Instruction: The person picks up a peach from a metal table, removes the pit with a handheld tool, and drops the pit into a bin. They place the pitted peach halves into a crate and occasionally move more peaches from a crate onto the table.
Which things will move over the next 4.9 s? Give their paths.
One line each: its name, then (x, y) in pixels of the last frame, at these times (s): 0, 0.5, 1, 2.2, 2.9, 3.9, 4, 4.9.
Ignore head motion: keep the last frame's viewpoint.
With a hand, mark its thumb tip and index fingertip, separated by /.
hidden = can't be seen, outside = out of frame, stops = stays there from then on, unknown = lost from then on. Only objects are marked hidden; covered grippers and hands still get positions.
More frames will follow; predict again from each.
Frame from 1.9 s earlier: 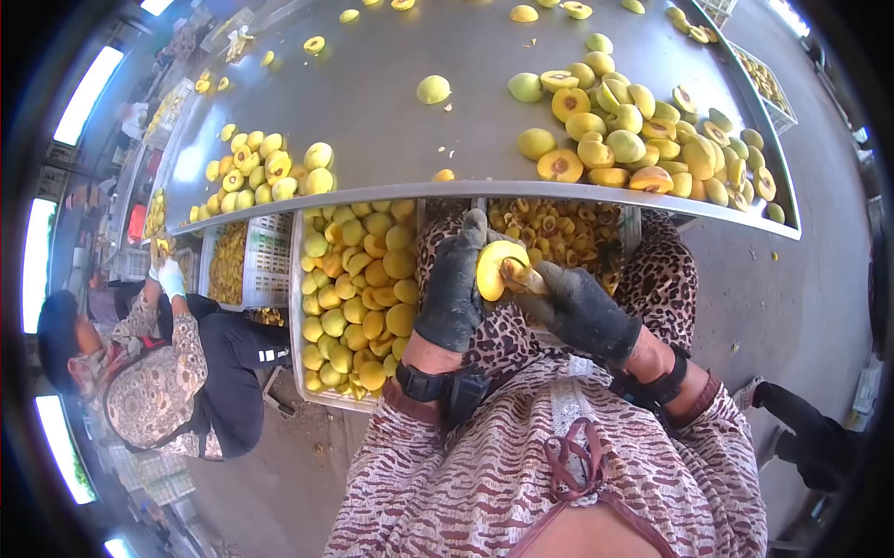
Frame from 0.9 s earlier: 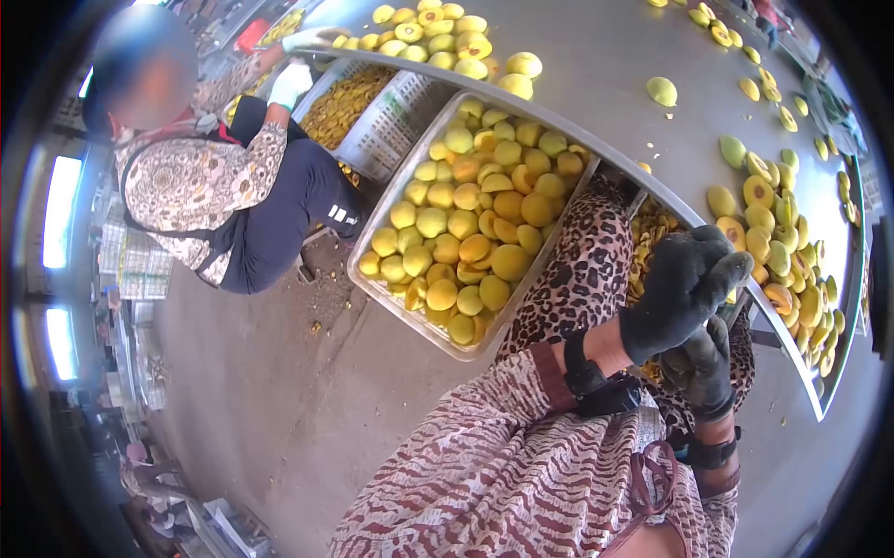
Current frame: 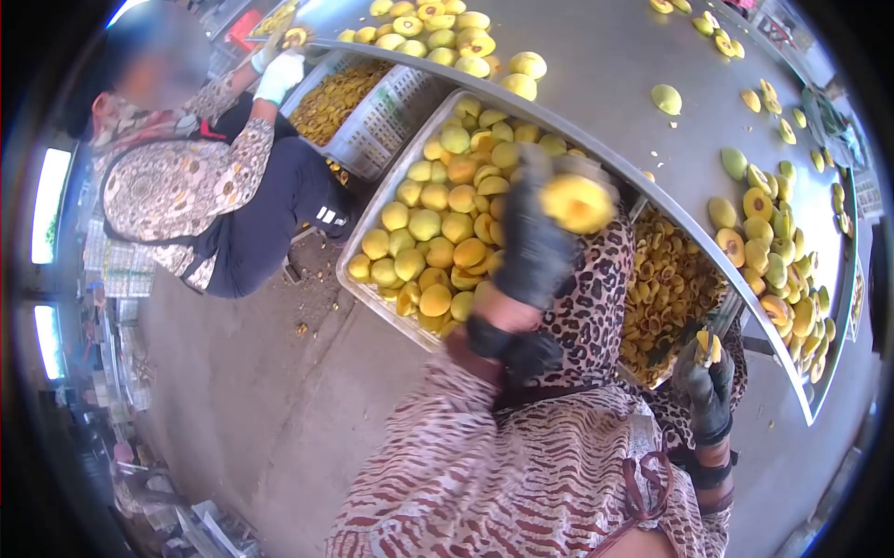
handheld pitting tool: (707, 347) (698, 328) (686, 319) (668, 370) (709, 355) (722, 317) (721, 320) (720, 373)
yellow-green peach half: (722, 212) (722, 212) (722, 212) (722, 212) (724, 219) (724, 300) (724, 303) (734, 350)
left hand: (527, 152)/(582, 172) (498, 144)/(494, 135) (517, 143)/(507, 127) (478, 328)/(475, 281) (710, 220)/(734, 214) (737, 275)/(744, 283) (735, 270)/(745, 285) (765, 307)/(758, 336)
right hand: (683, 381)/(680, 353) (681, 342)/(681, 323) (673, 336)/(672, 323) (649, 383)/(656, 359) (696, 361)/(704, 363) (713, 330)/(712, 323) (712, 331)/(712, 321) (708, 397)/(695, 374)

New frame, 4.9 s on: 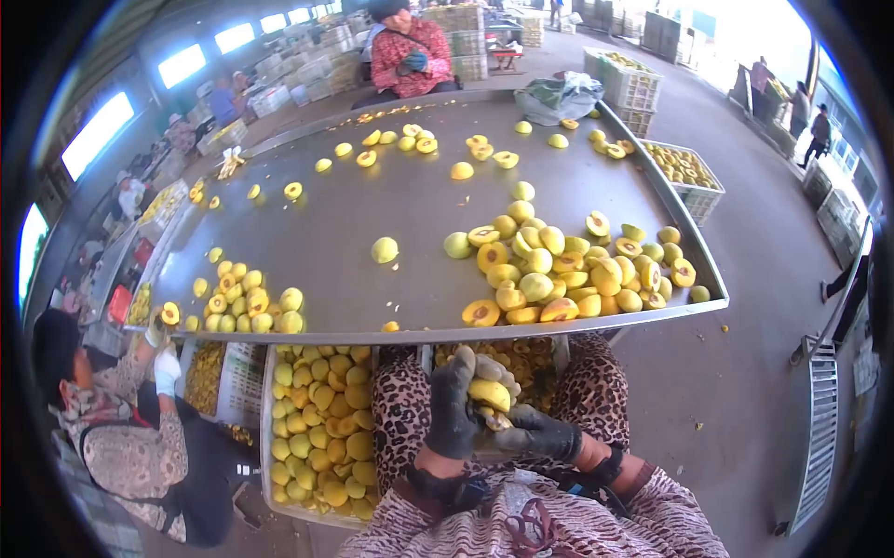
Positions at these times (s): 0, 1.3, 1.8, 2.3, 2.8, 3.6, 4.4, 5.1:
handheld pitting tool: (494, 417) (425, 384) (420, 426) (444, 438) (484, 426) (455, 439) (497, 419) (569, 392)
yellow-green peach half: (489, 395) (404, 403) (347, 489) hidden hidden hidden hidden hidden
orange-yellow peach half: (481, 314) (481, 314) (481, 314) (481, 314) (481, 314) (481, 314) (481, 314) (475, 288)
left hand: (460, 356)/(492, 371) (391, 415)/(393, 389) (350, 491)/(337, 483) (390, 494)/(379, 493) (386, 489)/(379, 493) (362, 475)/(356, 480) (342, 393)/(338, 380) (471, 292)/(468, 286)
right hand: (492, 442)/(475, 434) (412, 406)/(410, 395) (424, 436)/(412, 421) (445, 445)/(437, 434) (483, 434)/(473, 420) (458, 444)/(458, 431) (497, 430)/(504, 422) (559, 412)/(568, 405)

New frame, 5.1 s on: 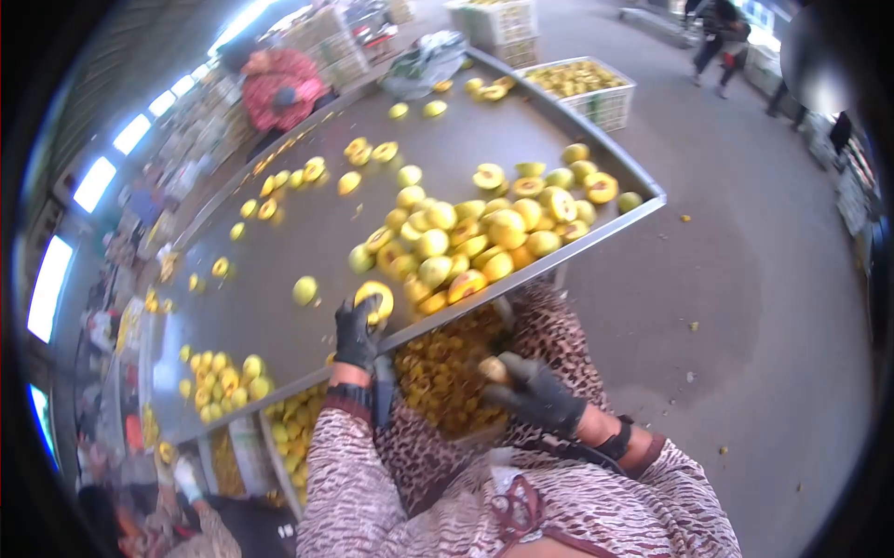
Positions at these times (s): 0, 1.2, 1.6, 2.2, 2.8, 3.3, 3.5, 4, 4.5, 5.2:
handheld pitting tool: (493, 370) hidden (419, 434) (414, 422) (403, 424) (420, 390) (462, 396) (475, 382) (496, 369) (508, 363)
orange-yellow peach half: (373, 300) (380, 388) (342, 419) (359, 517) (359, 517) hidden hidden hidden hidden hidden
peach half with pit: (389, 256) (389, 256) (389, 256) (389, 256) (389, 256) (389, 256) (389, 256) (352, 292) (317, 327) (316, 332)
left hand: (373, 304)/(372, 298) (338, 380)/(356, 379) (311, 423)/(308, 413) (341, 529)/(331, 529) (336, 508)/(319, 514) (341, 510)/(326, 513) (346, 510)/(334, 507) (414, 242)/(403, 210) (380, 293)/(371, 277) (423, 274)/(420, 254)
right hand: (488, 393)/(498, 382) (414, 422)/(407, 411) (427, 460)/(410, 457) (423, 440)/(418, 439) (408, 440)/(403, 432) (421, 411)/(416, 406) (470, 397)/(473, 396) (474, 389)/(479, 383) (494, 378)/(501, 370) (507, 371)/(514, 364)

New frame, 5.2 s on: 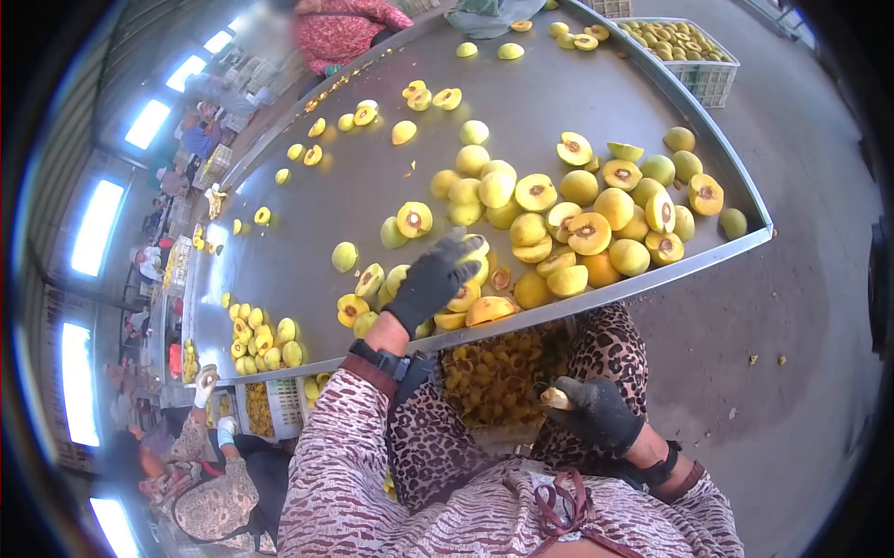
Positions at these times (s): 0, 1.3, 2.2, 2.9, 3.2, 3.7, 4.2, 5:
handheld pitting tool: (555, 399) (484, 349) (393, 396) (448, 410) (468, 398) (449, 376) (477, 392) (469, 368)
yellow peach half: (472, 254) (371, 409) (243, 452) (309, 357) (311, 356) stops
yellow-green peach half: hidden hidden (436, 291) (436, 291) (436, 291) (448, 270) (457, 263) (461, 357)
peach half with pit: (353, 310) (353, 310) (353, 310) (353, 310) (368, 294) (404, 262) stops
left hand: (478, 268)/(477, 241) (414, 328)/(451, 299) (338, 360)/(367, 359) (321, 307)/(325, 310) (375, 292)/(363, 287) (450, 269)/(438, 252) (458, 263)/(443, 250) (415, 344)/(448, 326)
right hand: (550, 408)/(560, 401) (476, 378)/(477, 362) (389, 409)/(389, 410) (451, 434)/(457, 426) (467, 421)/(474, 411) (442, 393)/(447, 405) (472, 415)/(470, 415) (466, 381)/(466, 365)

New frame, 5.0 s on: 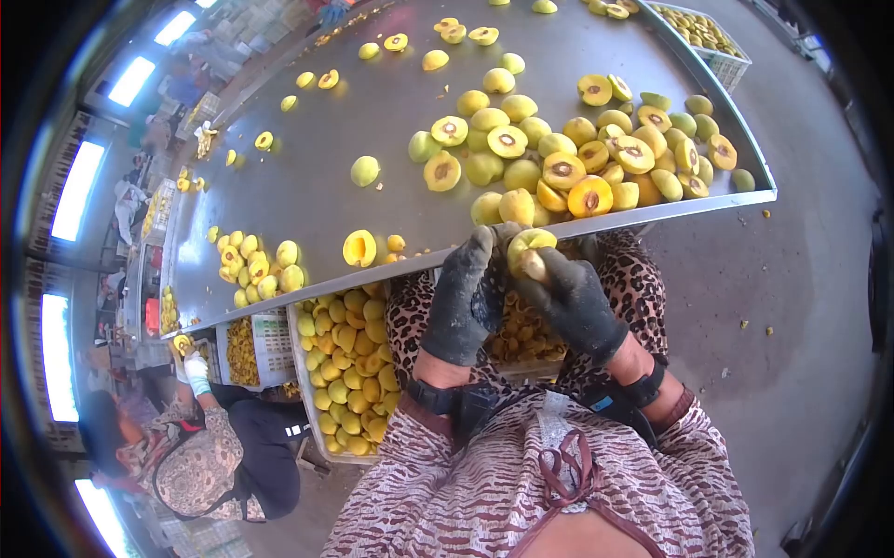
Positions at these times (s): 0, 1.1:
handheld pitting tool: (532, 265) (520, 307)
yellow-green peach half: (531, 248) (507, 268)
left hand: (482, 232)/(511, 220) (492, 252)/(501, 254)
right hand: (529, 279)/(528, 262) (496, 334)/(491, 322)

